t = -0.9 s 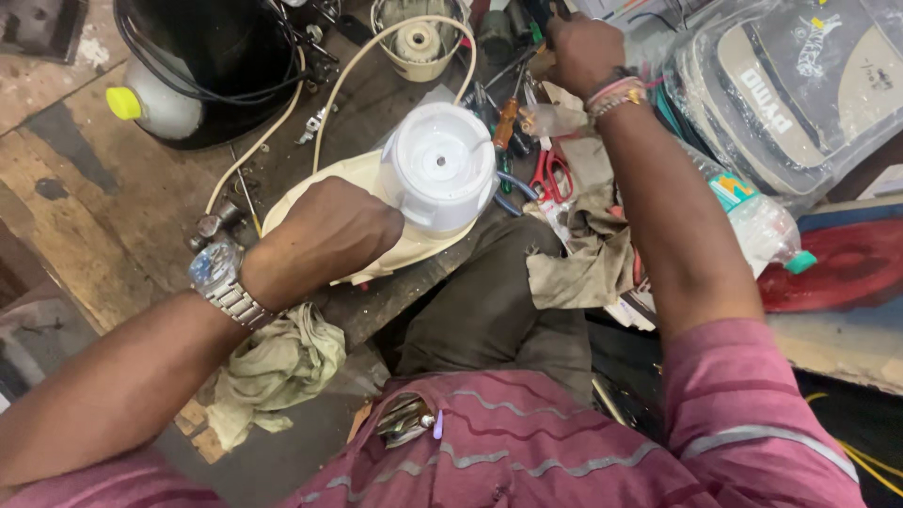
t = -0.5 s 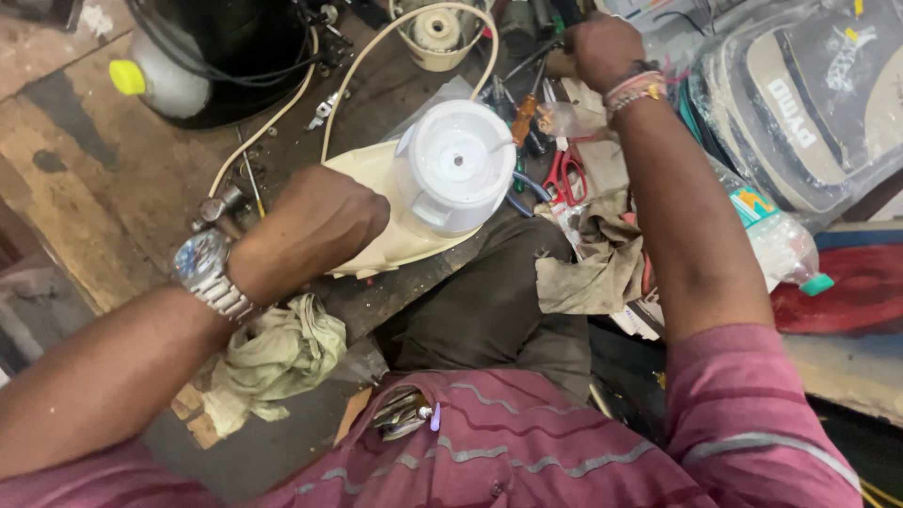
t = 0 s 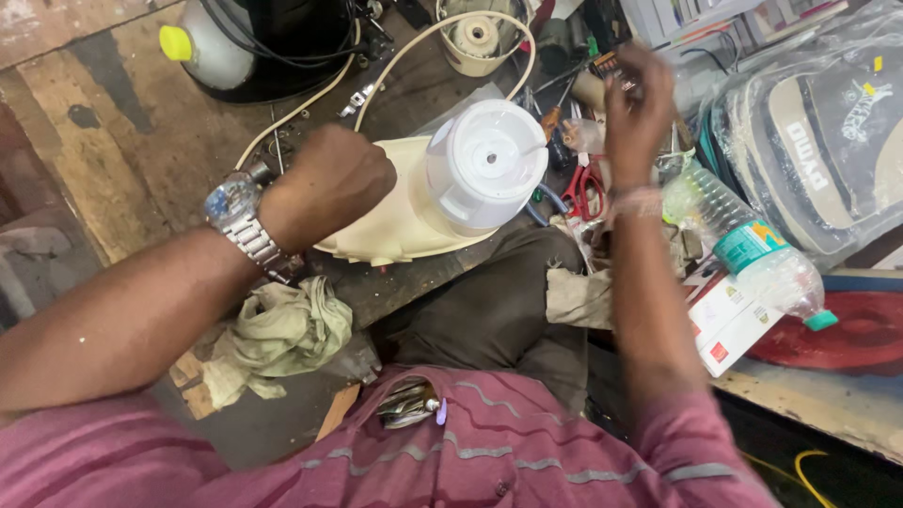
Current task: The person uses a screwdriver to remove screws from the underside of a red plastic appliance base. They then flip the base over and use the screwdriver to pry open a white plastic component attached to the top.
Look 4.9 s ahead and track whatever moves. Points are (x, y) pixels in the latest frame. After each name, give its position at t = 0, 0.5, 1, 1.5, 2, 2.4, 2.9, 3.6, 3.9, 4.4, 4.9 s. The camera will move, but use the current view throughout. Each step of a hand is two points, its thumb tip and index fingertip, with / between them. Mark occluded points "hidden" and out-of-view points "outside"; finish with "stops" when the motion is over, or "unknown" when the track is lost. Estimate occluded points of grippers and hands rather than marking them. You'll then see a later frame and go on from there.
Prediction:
green-handled screwdriver: (546, 168) (546, 168) (546, 168) (546, 168) hidden hidden hidden (592, 144) (609, 101) (534, 149) (528, 149)
left hand: (364, 175)/(357, 185) (378, 144)/(361, 151) (395, 98)/(392, 102) (414, 119)/(432, 84) (445, 174)/(483, 127) (442, 188)/(469, 126) (450, 182)/(472, 125) (450, 188)/(467, 126) (451, 190)/(465, 128) (450, 194)/(463, 131) (446, 198)/(464, 127)
right hand: (609, 84)/(623, 60) (520, 207)/(539, 184) (532, 200)/(545, 189) (560, 196)/(583, 177) (543, 163)/(562, 150) (552, 151)/(564, 138) (540, 165)/(557, 158) (606, 121)/(612, 112) (612, 122)/(612, 87) (527, 159)/(536, 134) (524, 163)/(522, 142)

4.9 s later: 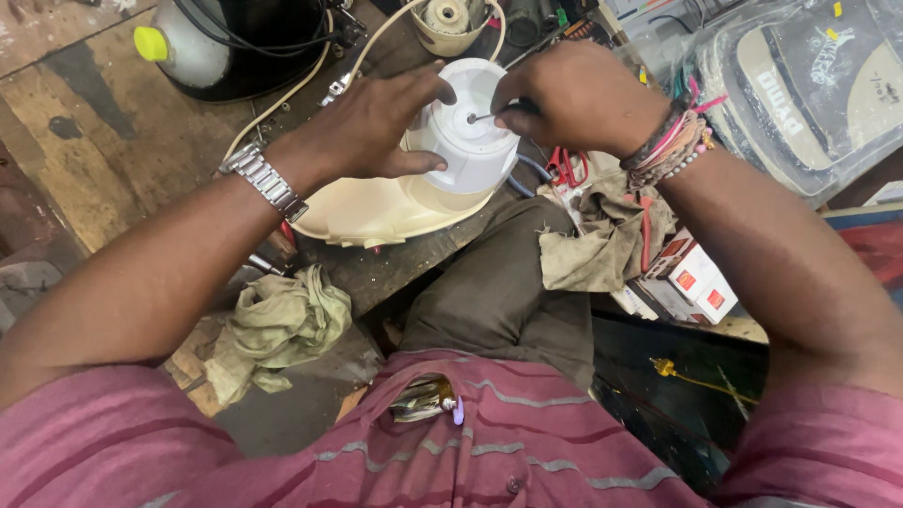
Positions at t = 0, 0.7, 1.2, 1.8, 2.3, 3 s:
green-handled screwdriver: (511, 110) (479, 119) (510, 108) (550, 93) (554, 153) (546, 118)
left hand: (435, 170)/(446, 97) (437, 176)/(442, 88) (443, 167)/(439, 48) (386, 124)/(414, 60) (489, 244)/(515, 169) (441, 169)/(411, 116)
right hand: (508, 127)/(505, 107) (496, 125)/(492, 104) (480, 115)/(470, 94) (555, 106)/(559, 87) (566, 158)/(567, 152) (601, 81)/(612, 41)

